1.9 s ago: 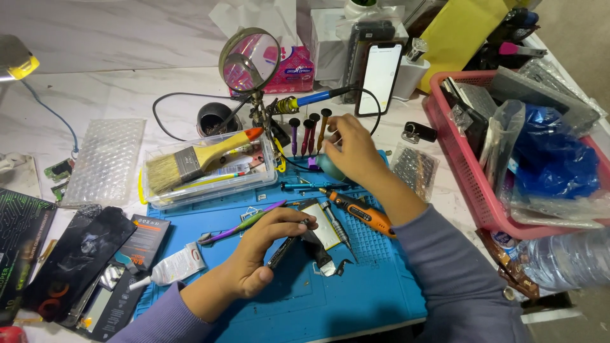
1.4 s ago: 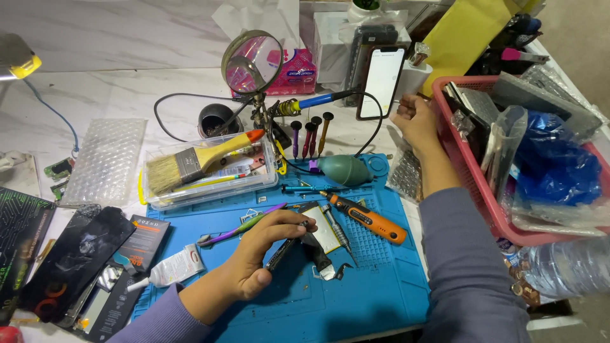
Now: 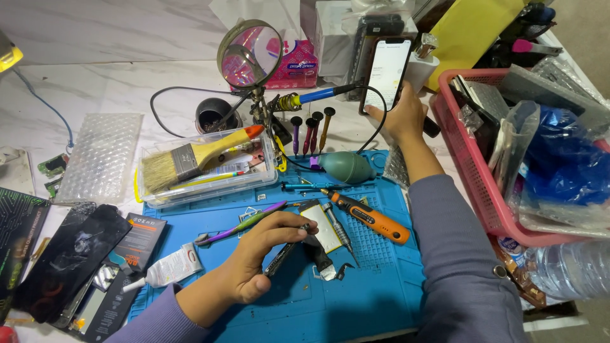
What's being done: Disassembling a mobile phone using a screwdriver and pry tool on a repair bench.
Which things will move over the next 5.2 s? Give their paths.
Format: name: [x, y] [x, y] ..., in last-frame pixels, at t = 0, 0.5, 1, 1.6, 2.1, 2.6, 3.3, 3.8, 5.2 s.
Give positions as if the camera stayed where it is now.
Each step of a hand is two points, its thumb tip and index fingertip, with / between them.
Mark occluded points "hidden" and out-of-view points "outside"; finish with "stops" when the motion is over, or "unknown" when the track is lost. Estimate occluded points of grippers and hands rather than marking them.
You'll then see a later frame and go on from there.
right hand: [368, 107]/[394, 86] [400, 93]/[396, 85] [382, 94]/[396, 86] [371, 93]/[393, 94] [385, 94]/[394, 90] [380, 94]/[395, 87] [392, 98]/[394, 90] [395, 95]/[394, 89] [384, 94]/[396, 88]

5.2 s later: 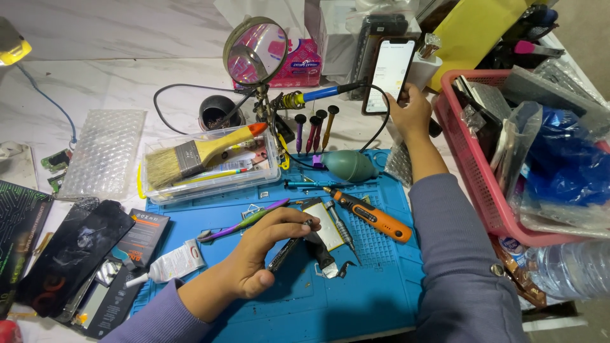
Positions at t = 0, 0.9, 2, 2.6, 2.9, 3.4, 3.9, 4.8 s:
dark phone under repair: [287, 251] [286, 251] [296, 218] stops
left hand: [269, 273]/[308, 232] [268, 273]/[309, 232] [280, 217]/[283, 193] stops
right hand: [387, 93]/[399, 87] [402, 91]/[397, 89] [394, 80]/[390, 51] [379, 84]/[407, 46] [378, 118]/[400, 87] [413, 75]/[410, 80] [401, 92]/[382, 75] [401, 93]/[404, 70]

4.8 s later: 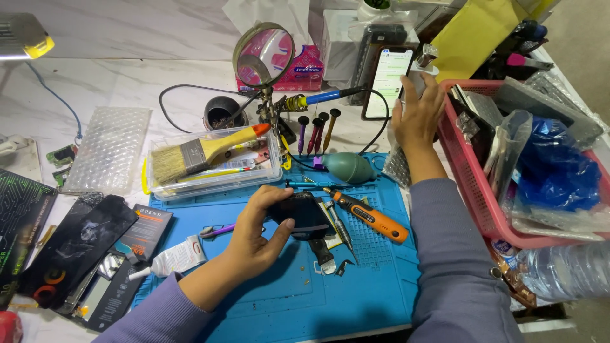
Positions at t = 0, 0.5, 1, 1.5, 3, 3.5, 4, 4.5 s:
right hand: [400, 101]/[403, 78] [378, 84]/[385, 58] [380, 120]/[414, 84] [376, 115]/[400, 93] [381, 106]/[398, 92] [383, 110]/[398, 94] [380, 104]/[398, 95] [370, 105]/[398, 92]

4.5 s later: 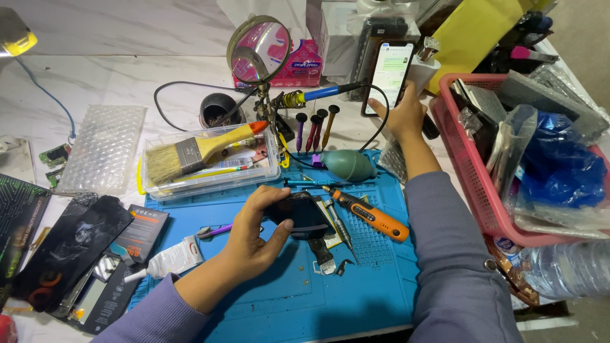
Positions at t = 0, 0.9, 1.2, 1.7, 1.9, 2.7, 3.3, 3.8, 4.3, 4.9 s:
right hand: [370, 99]/[399, 86] [371, 100]/[399, 85] [394, 99]/[398, 84] [396, 95]/[398, 84] [391, 96]/[397, 85] [383, 96]/[398, 84] [389, 95]/[409, 77] [399, 89]/[404, 87] [408, 85]/[419, 65] [399, 84]/[410, 59]

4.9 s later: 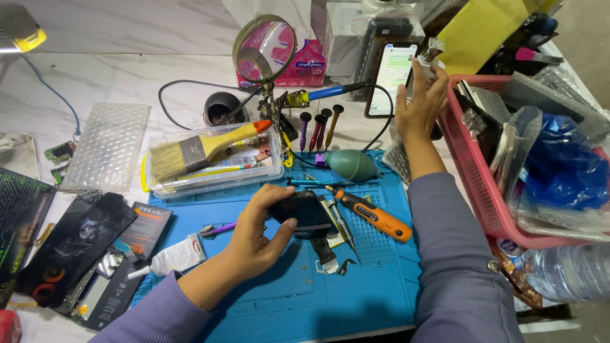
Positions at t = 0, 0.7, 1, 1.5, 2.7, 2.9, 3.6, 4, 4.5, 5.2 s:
dark phone under repair: [303, 214] [303, 215] [303, 215] [303, 214] [303, 214] [302, 214] [303, 215] [302, 216] [284, 208] [296, 243]
left hand: [294, 220]/[292, 191] [293, 220]/[292, 192] [293, 220]/[292, 192] [293, 219]/[292, 191] [293, 220]/[292, 192] [293, 220]/[292, 192] [289, 219]/[292, 189] [289, 219]/[293, 189] [272, 201]/[243, 161] [316, 251]/[301, 213]
right hand: [402, 86]/[415, 61] [401, 85]/[419, 59] [396, 81]/[406, 56] [390, 77]/[403, 51] [394, 80]/[399, 63] [397, 83]/[405, 63] [383, 110]/[407, 86] [382, 111]/[407, 86] [468, 62]/[470, 52] [327, 252]/[317, 235]

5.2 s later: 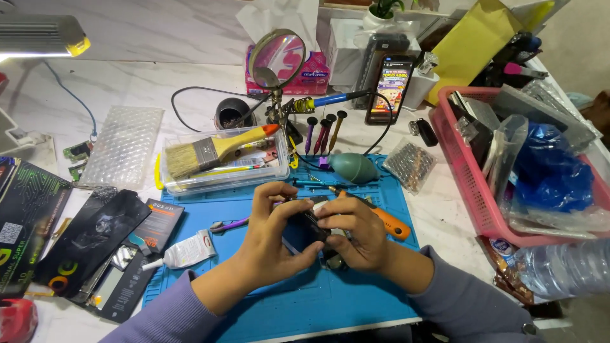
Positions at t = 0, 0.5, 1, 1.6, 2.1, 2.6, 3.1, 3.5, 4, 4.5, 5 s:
dark phone under repair: [303, 232] [303, 231] [306, 243] [310, 235] [297, 241] [300, 241] [300, 239] [297, 231] [291, 225] stops
left hand: [321, 241]/[308, 205] [327, 240]/[308, 218] [324, 263]/[322, 236] [301, 248]/[320, 236] [312, 269]/[308, 240] [307, 270]/[311, 238] [304, 266]/[311, 235] [303, 255]/[302, 223] [294, 240]/[292, 207] stops
right hand: [332, 240]/[322, 225] [334, 243]/[321, 230] [416, 101]/[421, 85] [400, 109]/[403, 99] stops

